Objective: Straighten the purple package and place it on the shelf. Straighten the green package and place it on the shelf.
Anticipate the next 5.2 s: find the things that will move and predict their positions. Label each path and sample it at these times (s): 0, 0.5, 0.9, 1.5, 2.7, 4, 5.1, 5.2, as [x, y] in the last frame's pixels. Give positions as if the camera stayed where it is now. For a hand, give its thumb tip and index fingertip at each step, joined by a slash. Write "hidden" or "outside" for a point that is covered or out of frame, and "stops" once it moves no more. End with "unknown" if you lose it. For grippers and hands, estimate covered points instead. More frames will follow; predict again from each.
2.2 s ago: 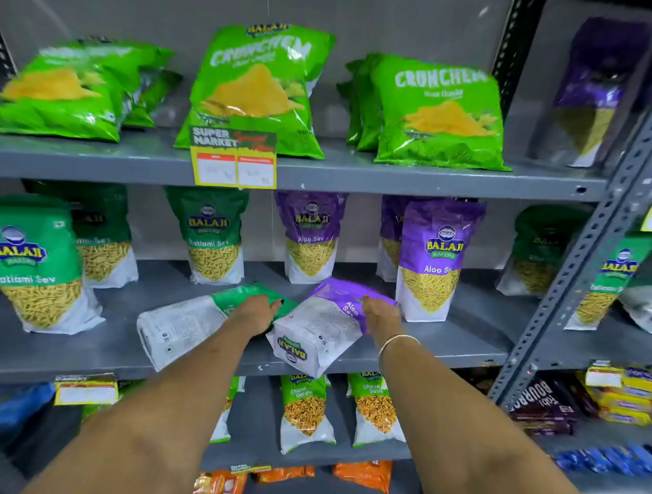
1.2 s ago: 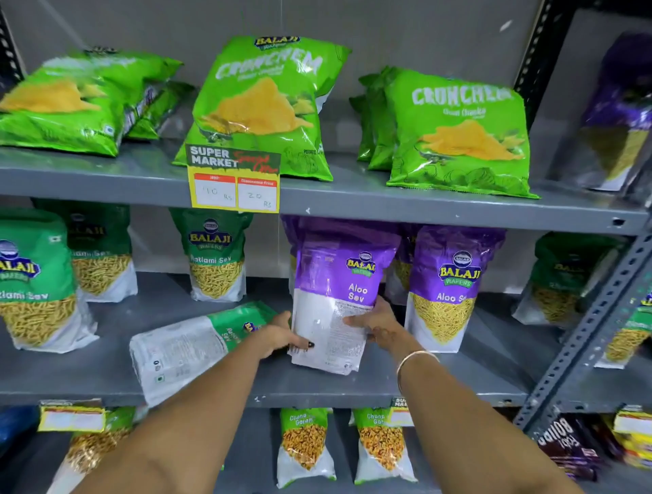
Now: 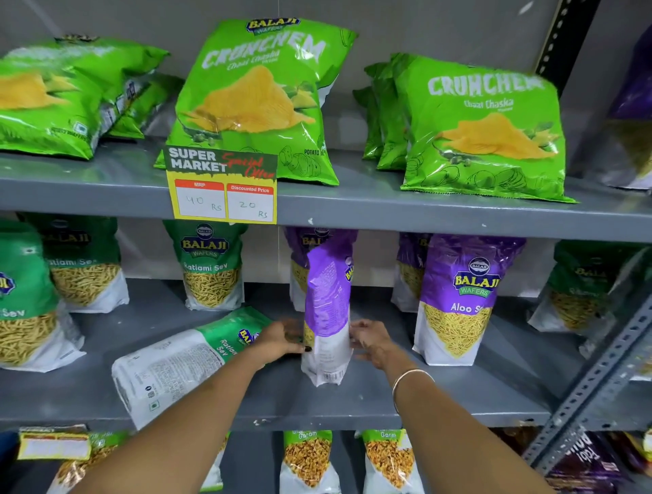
green Ratlami Sev pouch: [188, 364] [188, 364] [188, 364] [188, 364] [170, 371] [174, 296] [193, 299] [197, 299]
left hand: [301, 356]/[304, 335] [297, 341]/[304, 324] [309, 343]/[303, 323] [325, 344]/[300, 325] [143, 362]/[129, 367] [135, 334]/[143, 327] [174, 335]/[179, 296] [173, 333]/[178, 295]
right hand: [345, 333]/[346, 331] [328, 356]/[346, 327] [356, 349]/[364, 324] [348, 344]/[353, 321] [175, 376]/[165, 379] [196, 329]/[222, 322] [201, 354]/[222, 318] [210, 349]/[231, 316]

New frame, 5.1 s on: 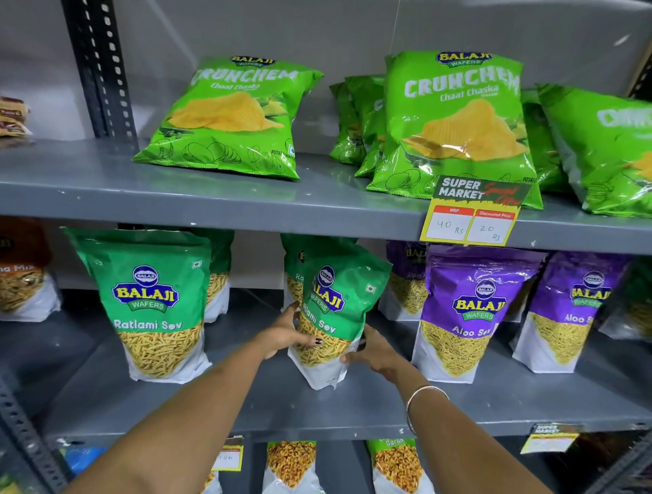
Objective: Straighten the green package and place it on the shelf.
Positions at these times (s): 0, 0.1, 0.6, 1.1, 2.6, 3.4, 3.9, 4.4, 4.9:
green Ratlami Sev pouch: [334, 311] [336, 310] [328, 307] [329, 307] [329, 307] [329, 307] [329, 307] [328, 311] [327, 334]
green Ratlami Sev pouch: [149, 304] [149, 304] [149, 304] [149, 304] [144, 335] [132, 339] stops
left hand: [314, 346]/[300, 307] [310, 344]/[298, 306] [311, 346]/[292, 321] [294, 356]/[276, 344] [123, 391]/[108, 364] [108, 440]/[95, 437] [291, 365]/[270, 330] [308, 362]/[285, 340] [305, 384]/[281, 363]
right hand: [342, 364]/[346, 328] [346, 359]/[353, 326] [338, 355]/[347, 327] [345, 370]/[357, 368] [146, 393]/[183, 360] [168, 390]/[222, 355] [334, 349]/[377, 332] [333, 358]/[348, 329] [338, 380]/[355, 345]

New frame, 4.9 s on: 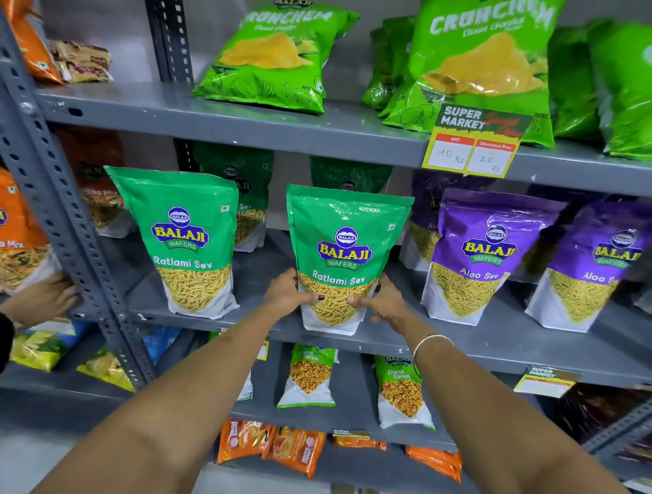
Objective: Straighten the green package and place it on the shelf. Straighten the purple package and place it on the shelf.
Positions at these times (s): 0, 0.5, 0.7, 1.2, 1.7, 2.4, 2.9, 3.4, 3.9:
purple Aloo Sev pouch: [481, 257] [481, 257] [481, 257] [481, 257] [484, 264] [498, 282] stops
purple Aloo Sev pouch: [593, 265] [593, 265] [593, 265] [593, 265] [593, 265] [593, 265] [593, 265] [579, 266] [612, 289]
left hand: [320, 297]/[303, 281] [316, 305]/[299, 286] [322, 332]/[304, 334] [433, 308]/[401, 279] [462, 312]/[446, 292] [470, 333]/[442, 310] [547, 346]/[540, 354] [562, 313]/[548, 296] [588, 337]/[583, 324]
right hand: [348, 297]/[367, 275] [348, 300]/[370, 278] [367, 304]/[399, 285] [480, 305]/[502, 292] [489, 313]/[481, 295] [505, 324]/[495, 307] [588, 317]/[596, 311] [595, 309]/[578, 293] [623, 339]/[613, 320]

